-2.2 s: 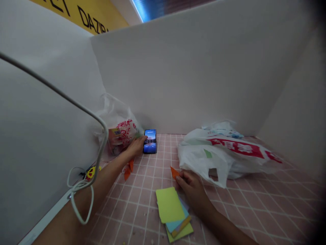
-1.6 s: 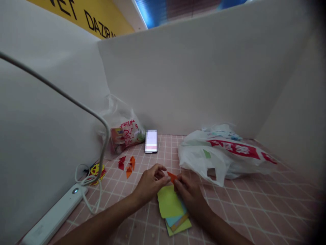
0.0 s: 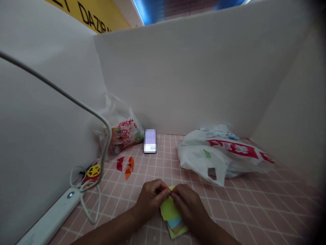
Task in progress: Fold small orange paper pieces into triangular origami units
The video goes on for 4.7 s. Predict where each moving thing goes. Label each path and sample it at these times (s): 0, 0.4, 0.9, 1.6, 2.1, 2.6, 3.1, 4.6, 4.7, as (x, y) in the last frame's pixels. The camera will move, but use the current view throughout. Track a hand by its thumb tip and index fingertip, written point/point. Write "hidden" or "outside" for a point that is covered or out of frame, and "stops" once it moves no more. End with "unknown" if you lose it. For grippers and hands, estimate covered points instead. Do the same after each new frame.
small folded orange paper piece: (171, 193) (171, 194) (171, 193) (172, 179) stops
left hand: (170, 191)/(169, 196) (170, 191)/(169, 197) (169, 190)/(169, 196) (147, 160)/(153, 149) (148, 158)/(155, 149) (144, 155)/(149, 148) (140, 152)/(146, 147) unknown
right hand: (172, 192)/(174, 202) (172, 193)/(174, 203) (173, 193)/(175, 203) (176, 182)/(179, 192) stops

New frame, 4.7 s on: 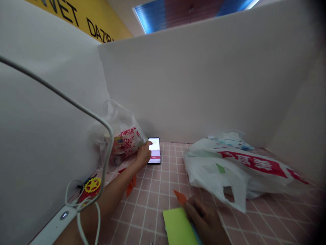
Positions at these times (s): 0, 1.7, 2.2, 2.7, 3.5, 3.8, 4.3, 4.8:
small folded orange paper piece: (181, 197) (180, 198) (180, 198) (180, 198) (175, 211) (173, 218) (173, 221) (174, 223)
left hand: (148, 152)/(153, 144) (150, 148)/(155, 140) (149, 158)/(155, 148) (154, 158)/(160, 149) (177, 221)/(175, 207) (171, 220)/(171, 224) (171, 222)/(170, 230) (171, 221)/(170, 229)
right hand: (185, 202)/(190, 217) (185, 202)/(189, 216) (185, 202)/(190, 217) (185, 201)/(190, 216) (183, 214)/(183, 224) (180, 220)/(182, 232) stops

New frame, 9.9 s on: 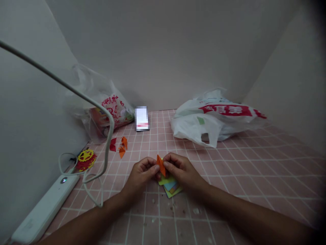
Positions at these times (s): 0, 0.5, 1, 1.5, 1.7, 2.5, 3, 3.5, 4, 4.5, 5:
small folded orange paper piece: (161, 165) (161, 166) (160, 166) (157, 163) (158, 164) (158, 169) (161, 174) (160, 171) (159, 171) (159, 173) (161, 175)
left hand: (160, 165)/(159, 167) (160, 166)/(158, 171) (160, 169)/(159, 167) (158, 166)/(157, 167) (159, 167)/(157, 170) (157, 164)/(158, 171) (163, 173)/(159, 174) (160, 176)/(157, 177) (159, 176)/(156, 176) (160, 169)/(161, 162) (160, 170)/(160, 163)
right hand: (162, 163)/(162, 168) (162, 164)/(165, 169) (161, 163)/(164, 170) (157, 169)/(159, 169) (156, 169)/(160, 170) (159, 165)/(162, 172) (164, 165)/(164, 168) (165, 168)/(164, 173) stops

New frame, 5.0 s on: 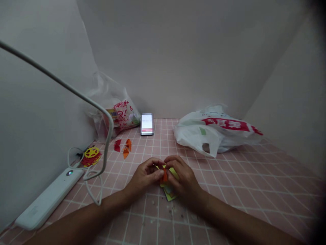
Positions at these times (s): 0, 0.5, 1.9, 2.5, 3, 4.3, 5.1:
small folded orange paper piece: (165, 176) (163, 177) (163, 175) (163, 177) (161, 174) (157, 171) (161, 168)
left hand: (164, 171)/(164, 165) (163, 170)/(162, 169) (163, 172)/(164, 169) (162, 172)/(162, 169) (161, 170)/(160, 170) (159, 164)/(157, 165) (163, 170)/(165, 172)
right hand: (168, 170)/(165, 171) (168, 171)/(165, 173) (168, 171)/(164, 172) (167, 172)/(164, 173) (167, 172)/(165, 173) (165, 179)/(161, 180) (163, 181)/(157, 186)

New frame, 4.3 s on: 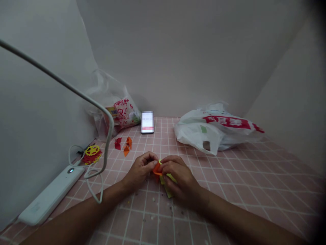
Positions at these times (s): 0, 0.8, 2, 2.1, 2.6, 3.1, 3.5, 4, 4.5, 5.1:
small folded orange paper piece: (157, 169) (161, 166) (161, 174) (162, 172) (165, 168) (162, 171) (162, 171) (162, 173) (162, 175) (160, 177)
left hand: (159, 162)/(157, 163) (164, 168)/(166, 170) (161, 165)/(163, 168) (161, 164)/(163, 162) (163, 164)/(163, 163) (163, 166)/(161, 166) (162, 166)/(160, 167) (164, 167)/(161, 168) stops
right hand: (165, 176)/(161, 177) (163, 178)/(158, 183) (162, 168)/(165, 173) (164, 167)/(166, 173) (166, 165)/(171, 170) (163, 168)/(168, 173) (164, 165)/(167, 171) (163, 167)/(165, 170) (163, 169)/(165, 172) (163, 171)/(166, 174)

